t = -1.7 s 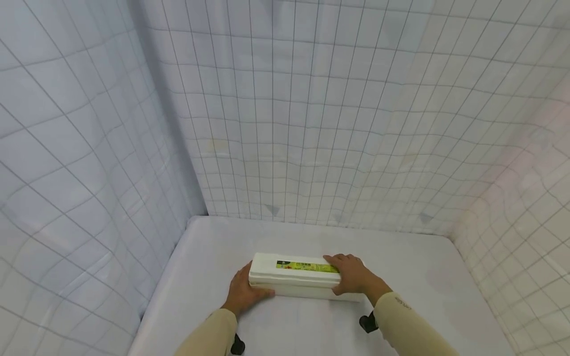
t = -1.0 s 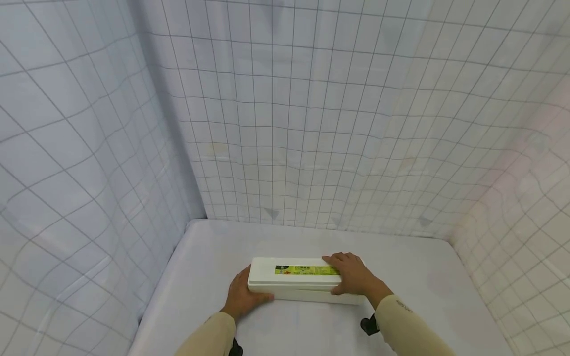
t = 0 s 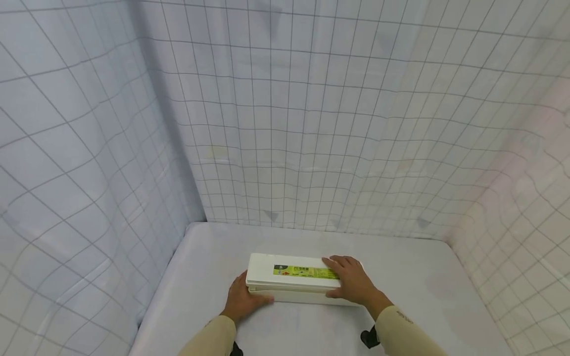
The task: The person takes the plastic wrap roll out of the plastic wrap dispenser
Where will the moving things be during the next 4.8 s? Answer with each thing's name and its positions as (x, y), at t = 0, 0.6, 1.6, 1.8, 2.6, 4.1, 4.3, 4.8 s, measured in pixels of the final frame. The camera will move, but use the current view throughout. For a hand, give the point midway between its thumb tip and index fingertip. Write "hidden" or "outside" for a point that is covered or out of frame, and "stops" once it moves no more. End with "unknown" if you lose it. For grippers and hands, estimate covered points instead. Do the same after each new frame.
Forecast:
white dispenser lid with green label: (306, 272) (311, 273) (325, 266) (329, 265) (343, 262) (387, 262) (395, 264) (414, 275)
right hand: (315, 277) (318, 277) (332, 274) (336, 273) (348, 273) (389, 276) (395, 279) (412, 290)

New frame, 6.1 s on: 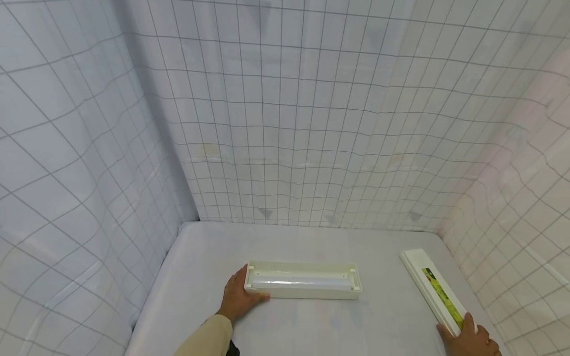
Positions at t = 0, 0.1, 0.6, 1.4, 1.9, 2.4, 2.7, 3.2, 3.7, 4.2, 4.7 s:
right hand: (442, 321) (445, 326) (447, 326) (448, 310) (429, 294) (408, 276) (394, 269) (367, 262) (346, 262) (331, 267) (325, 279)

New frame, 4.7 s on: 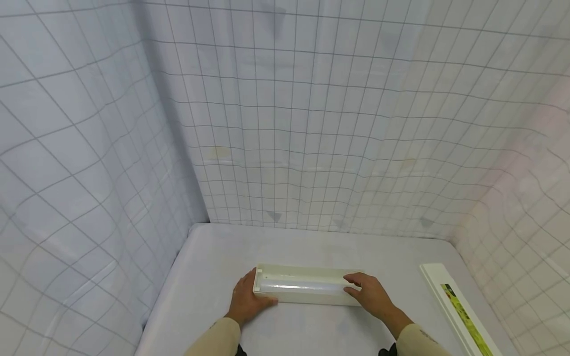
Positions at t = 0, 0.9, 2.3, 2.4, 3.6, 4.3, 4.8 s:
right hand: (334, 284) (331, 288) (320, 291) (320, 291) (320, 291) (319, 287) (322, 286)

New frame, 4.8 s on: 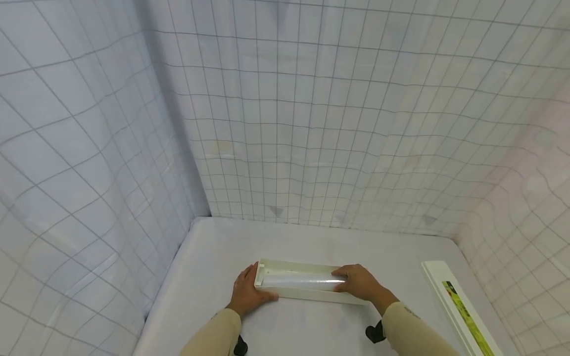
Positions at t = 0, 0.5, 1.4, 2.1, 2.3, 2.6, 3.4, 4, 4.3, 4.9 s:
plastic wrap roll: (313, 281) (316, 279) (323, 269) (335, 260) (339, 258) (345, 255) (361, 251) (377, 256) (383, 260) (396, 268)
right hand: (322, 282) (325, 280) (332, 272) (344, 264) (348, 262) (353, 259) (368, 259) (382, 266) (389, 273) (400, 281)

